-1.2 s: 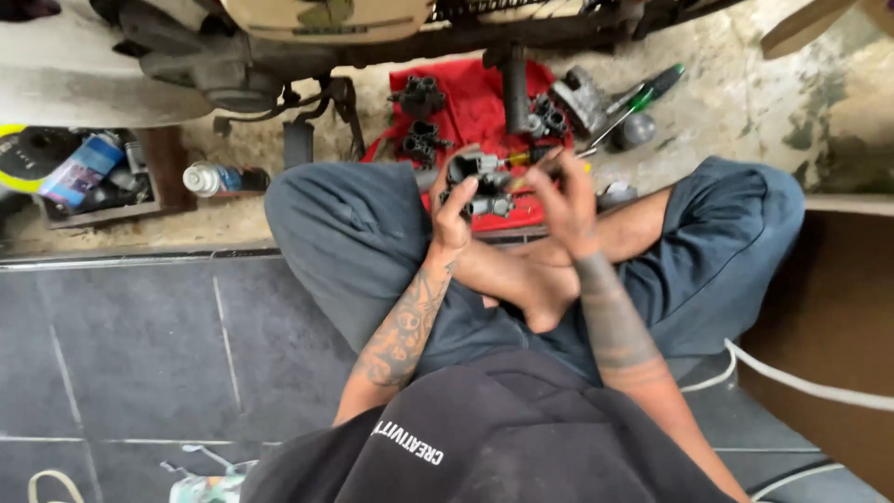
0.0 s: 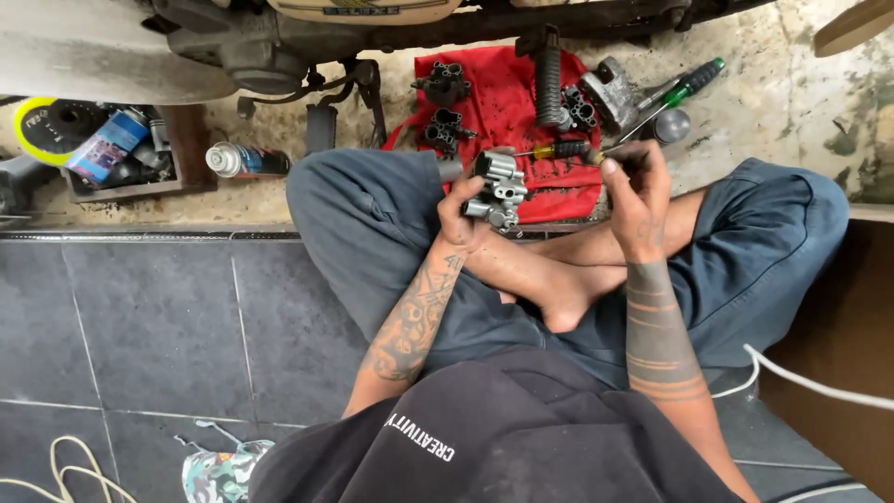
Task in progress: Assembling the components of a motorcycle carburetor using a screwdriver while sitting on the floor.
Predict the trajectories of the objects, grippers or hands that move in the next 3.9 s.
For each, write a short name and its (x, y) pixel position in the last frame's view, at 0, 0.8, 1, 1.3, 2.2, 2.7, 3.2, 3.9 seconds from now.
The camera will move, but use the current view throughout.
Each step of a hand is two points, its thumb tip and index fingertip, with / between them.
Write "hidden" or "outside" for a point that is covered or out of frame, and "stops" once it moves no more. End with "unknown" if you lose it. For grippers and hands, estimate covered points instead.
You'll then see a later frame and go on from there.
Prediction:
silver carburetor body: (497, 187) (477, 199) (480, 202) (480, 202) (486, 185) (430, 158) (405, 163) (438, 155)
screwdriver with yellow and black handle: (609, 158) (614, 157) (620, 153) (620, 149) (584, 159) (584, 144) (542, 197) hidden
left hand: (484, 180)/(505, 147) (460, 177)/(484, 161) (467, 184)/(486, 158) (467, 188)/(484, 160) (477, 173)/(485, 147) (402, 163)/(418, 131) (375, 169)/(412, 137) (411, 151)/(433, 132)
right hand: (607, 162)/(613, 158) (616, 158)/(621, 156) (622, 153)/(627, 153) (625, 152)/(627, 156) (576, 163)/(584, 160) (589, 147)/(592, 146) (560, 197)/(567, 203) (510, 198)/(507, 209)

